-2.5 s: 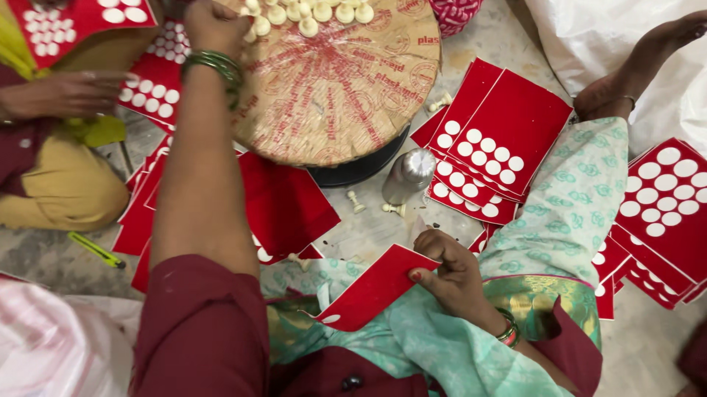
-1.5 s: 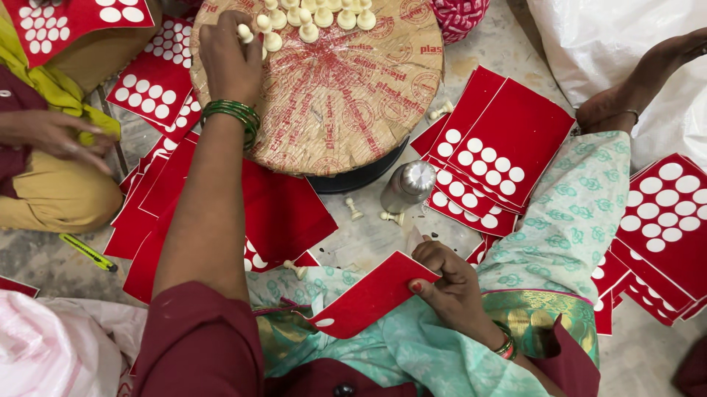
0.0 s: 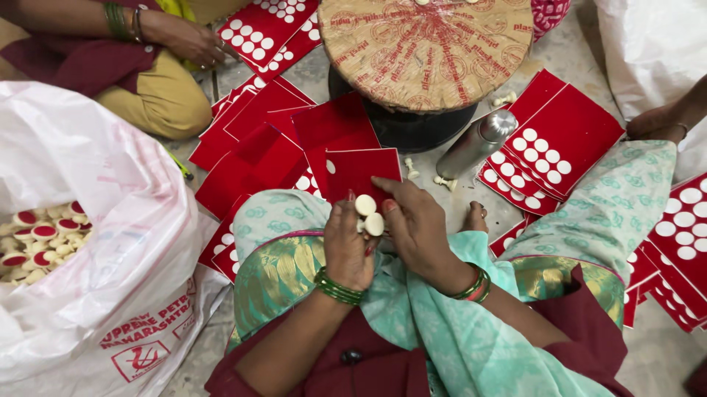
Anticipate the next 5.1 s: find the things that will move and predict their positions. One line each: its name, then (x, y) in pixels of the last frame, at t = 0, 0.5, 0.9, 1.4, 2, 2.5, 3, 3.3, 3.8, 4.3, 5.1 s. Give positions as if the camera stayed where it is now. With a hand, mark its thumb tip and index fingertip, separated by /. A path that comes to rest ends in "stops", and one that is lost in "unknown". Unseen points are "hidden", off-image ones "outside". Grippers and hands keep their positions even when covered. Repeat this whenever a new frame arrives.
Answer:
red felt sticker sheet: (362, 176) (341, 208) (334, 224) (329, 237) (416, 211) (372, 213) (362, 260) (360, 268) (363, 269) (364, 254) (392, 228)
pair of cream chess pieces: (369, 215) (372, 235) (369, 260) (373, 283) (303, 233) (300, 236) (307, 255) (302, 258) (312, 261) (318, 265) (335, 269)
left hand: (348, 201)/(359, 206) (357, 223)/(366, 227) (369, 264)/(381, 259) (387, 290)/(392, 295) (341, 231)/(335, 197) (336, 233)/(323, 235) (343, 249)/(327, 250) (343, 257)/(319, 261) (347, 257)/(328, 258) (354, 262)/(326, 266) (358, 265)/(342, 257)
right hand: (387, 201)/(376, 182) (362, 245)/(357, 213) (370, 255)/(360, 239) (369, 266)/(353, 248) (445, 194)/(433, 189) (377, 229)/(385, 206) (359, 261)/(355, 242) (358, 264)/(353, 244) (361, 260)/(357, 247) (374, 245)/(370, 237) (348, 287)/(347, 290)

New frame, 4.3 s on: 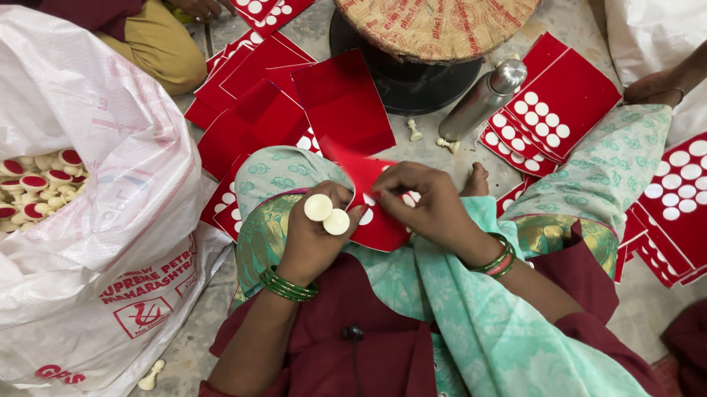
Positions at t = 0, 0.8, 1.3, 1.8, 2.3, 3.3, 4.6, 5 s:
red felt sticker sheet: (373, 204) (403, 177) (397, 175) (407, 170) (409, 191) (389, 188) (370, 213) (372, 214)
pair of cream chess pieces: (327, 215) (345, 219) (339, 215) (354, 227) (340, 238) (313, 205) (330, 225) (327, 230)
left hand: (363, 213)/(335, 216) (367, 215)/(352, 207) (362, 215)/(347, 205) (374, 221)/(357, 211) (383, 225)/(359, 220) (354, 203)/(330, 210) (365, 217)/(346, 215) (365, 221)/(338, 223)
right hand: (384, 195)/(379, 188) (360, 232)/(362, 232) (364, 246)/(357, 234) (366, 234)/(364, 219) (412, 151)/(412, 124) (367, 214)/(369, 181) (378, 216)/(373, 205) (381, 216)/(375, 209)

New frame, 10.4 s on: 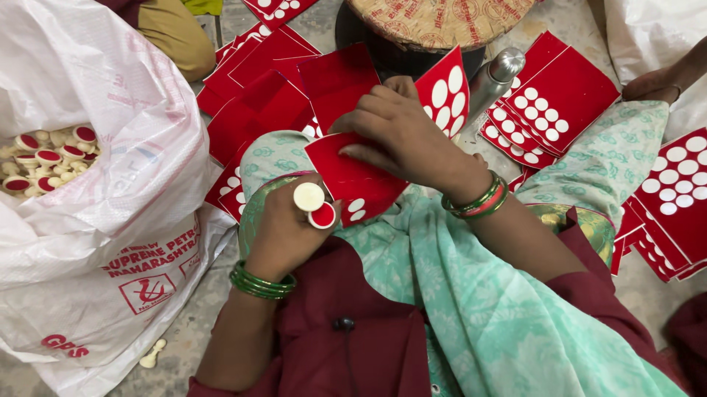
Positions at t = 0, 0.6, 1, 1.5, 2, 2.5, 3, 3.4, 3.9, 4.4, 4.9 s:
red felt sticker sheet: (381, 160) (359, 183) (356, 192) stops
pair of cream chess pieces: (315, 206) (303, 190) (309, 197) (312, 197) (311, 197) (320, 200) (318, 200) (319, 202) (320, 201) (322, 203) (316, 205)
left hand: (341, 205)/(325, 200) (343, 194)/(324, 195) (348, 202)/(332, 198) (353, 202)/(330, 204) (350, 205)/(324, 207) (353, 206)/(339, 207) (352, 209)/(338, 206) (351, 211)/(341, 204) (353, 210)/(341, 204) (354, 210)/(346, 203) (349, 212)/(338, 211)
right hand: (343, 151)/(338, 123) (356, 207)/(359, 184) (357, 211)/(355, 193) (367, 202)/(358, 193) (367, 200)/(359, 197) (369, 203)/(363, 195) (366, 204)/(361, 200) (367, 206)/(360, 200) (368, 204)/(362, 200) (368, 205)/(359, 200) (363, 208)/(354, 201)

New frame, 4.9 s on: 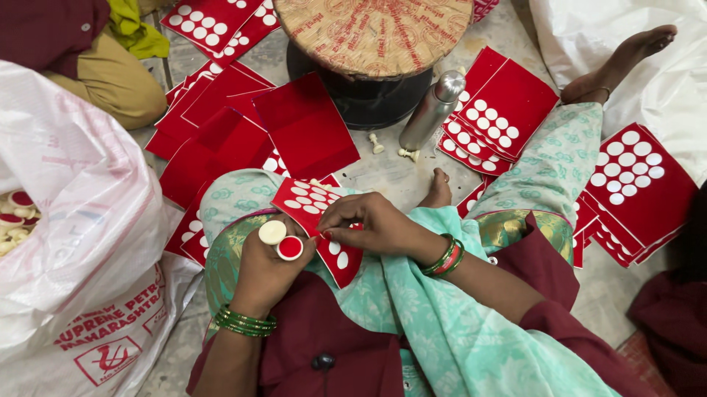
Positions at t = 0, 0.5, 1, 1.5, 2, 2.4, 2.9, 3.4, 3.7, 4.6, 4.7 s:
left hand: (317, 243)/(305, 243) (311, 244)/(292, 250) (318, 241)/(301, 244) (319, 243)/(299, 247) (319, 243)/(296, 249) (317, 245)/(301, 245) (318, 241)/(298, 245) (312, 238)/(300, 239) (311, 240)/(291, 242) (321, 239)/(306, 239) (321, 239)/(306, 240)

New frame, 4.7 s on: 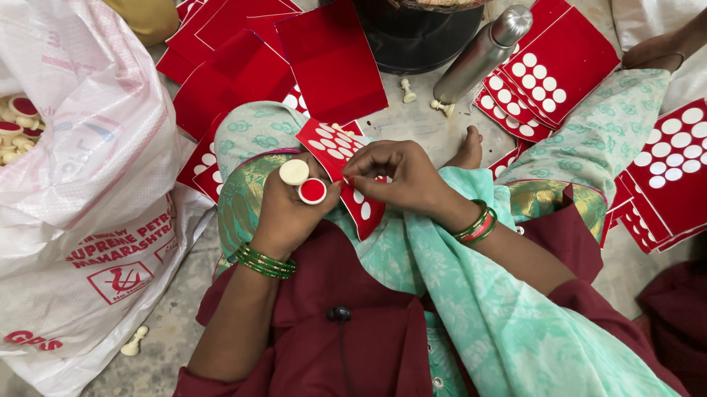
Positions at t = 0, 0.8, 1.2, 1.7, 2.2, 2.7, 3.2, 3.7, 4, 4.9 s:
red felt sticker sheet: (346, 171) (354, 156) (352, 150) (351, 151) (354, 135) (372, 163) (324, 159) (313, 176) (316, 181) (334, 170)
pair of cream chess pieces: (303, 181) (337, 197) (340, 198) (341, 203) (348, 209) (332, 207) (80, 126) hidden hidden hidden
left hand: (342, 187)/(326, 187) (348, 199)/(340, 181) (352, 198)/(346, 182) (354, 204)/(348, 183) (371, 218)/(358, 178) (367, 198)/(343, 195) (121, 115)/(120, 109) outside outside outside
right hand: (358, 181)/(350, 176) (358, 193)/(365, 191) (351, 207)/(353, 196) (368, 212)/(348, 191) (359, 195)/(337, 193) (408, 110)/(383, 107) (376, 135)/(366, 129) (362, 148)/(357, 142) (365, 156)/(362, 148) (368, 155)/(359, 143)

